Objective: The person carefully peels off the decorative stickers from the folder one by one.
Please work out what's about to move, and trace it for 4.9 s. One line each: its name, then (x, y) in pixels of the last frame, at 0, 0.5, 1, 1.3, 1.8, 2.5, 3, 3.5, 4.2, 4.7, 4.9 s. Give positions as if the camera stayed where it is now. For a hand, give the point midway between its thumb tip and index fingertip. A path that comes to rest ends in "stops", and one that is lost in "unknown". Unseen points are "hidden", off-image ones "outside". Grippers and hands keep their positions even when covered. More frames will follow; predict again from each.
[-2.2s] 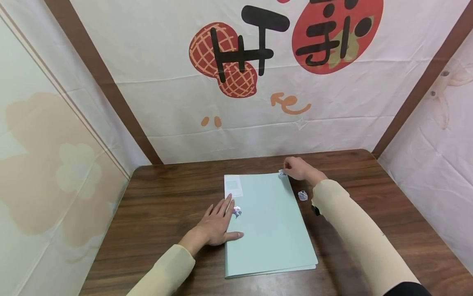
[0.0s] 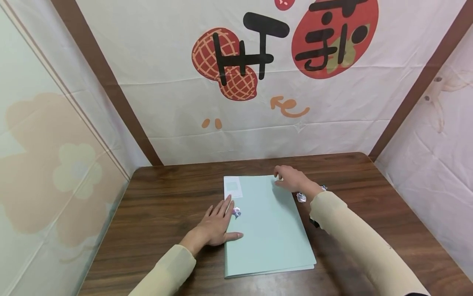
pink and purple cartoon sticker: (236, 212) (236, 212) (236, 212) (236, 212) (236, 212) (236, 213) (244, 211) (261, 210) (288, 216) (304, 221) (311, 223)
right hand: (265, 180) (247, 194) (231, 206) (228, 208) (228, 209) (229, 209) (237, 208) (256, 206) (282, 211) (298, 218) (303, 220)

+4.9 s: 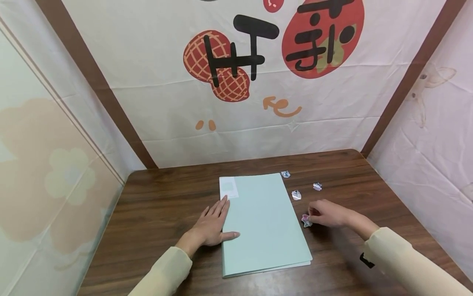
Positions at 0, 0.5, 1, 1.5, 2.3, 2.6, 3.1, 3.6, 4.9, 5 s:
right hand: (298, 218) (303, 220) (300, 218) (292, 213) (263, 213) (251, 217) (237, 222) unknown

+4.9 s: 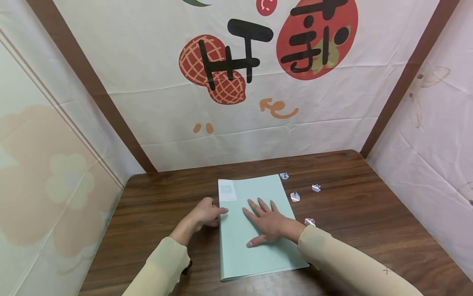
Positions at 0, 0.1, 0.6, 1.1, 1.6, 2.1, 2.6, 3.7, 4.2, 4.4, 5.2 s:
mint green folder: (259, 226) (259, 226) (260, 226) (260, 227) (259, 227) (253, 225) (244, 210) (237, 190) (236, 181) (231, 182) (222, 175)
left hand: (210, 206) (211, 208) (214, 208) (214, 210) (214, 208) (209, 202) (202, 191) (199, 184) (200, 184) (200, 183) (208, 184)

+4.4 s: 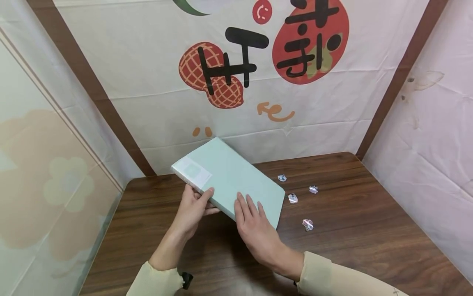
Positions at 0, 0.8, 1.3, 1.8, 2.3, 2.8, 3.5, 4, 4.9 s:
mint green folder: (231, 183) (222, 177) (215, 175) (229, 162) (234, 166) (237, 168) (242, 182) (243, 194) (246, 207)
red and black cartoon sticker: hidden hidden hidden (228, 159) (239, 153) (247, 153) (251, 164) (252, 176) (254, 189)
left hand: (200, 185) (208, 185) (206, 181) (208, 182) (203, 189) (200, 189) (202, 193) (204, 203) (208, 219)
right hand: (232, 212) (237, 205) (238, 203) (244, 191) (253, 179) (261, 175) (264, 179) (265, 189) (267, 200)

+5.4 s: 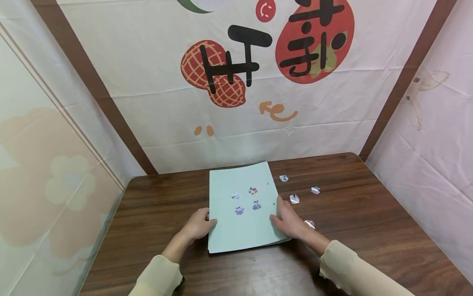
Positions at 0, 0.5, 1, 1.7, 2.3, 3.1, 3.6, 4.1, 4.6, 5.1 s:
mint green folder: (245, 207) (245, 208) (245, 212) (247, 219) stops
red and black cartoon sticker: (253, 191) (252, 192) (252, 195) (254, 201) stops
left hand: (206, 218) (204, 221) (202, 226) (201, 232) (202, 233) (201, 234) (207, 223) (219, 226) unknown
right hand: (265, 204) (265, 206) (264, 211) (265, 219) (265, 222) (265, 223) (262, 222) (258, 220) (257, 212) (248, 200)

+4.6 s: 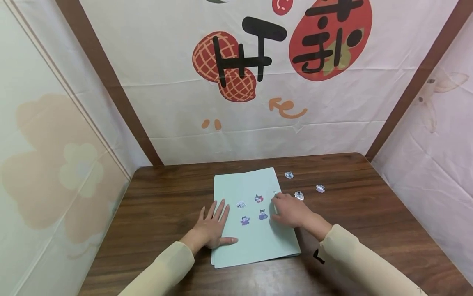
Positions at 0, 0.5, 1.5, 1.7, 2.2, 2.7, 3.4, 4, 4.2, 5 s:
right hand: (262, 208) (253, 195) (248, 197) stops

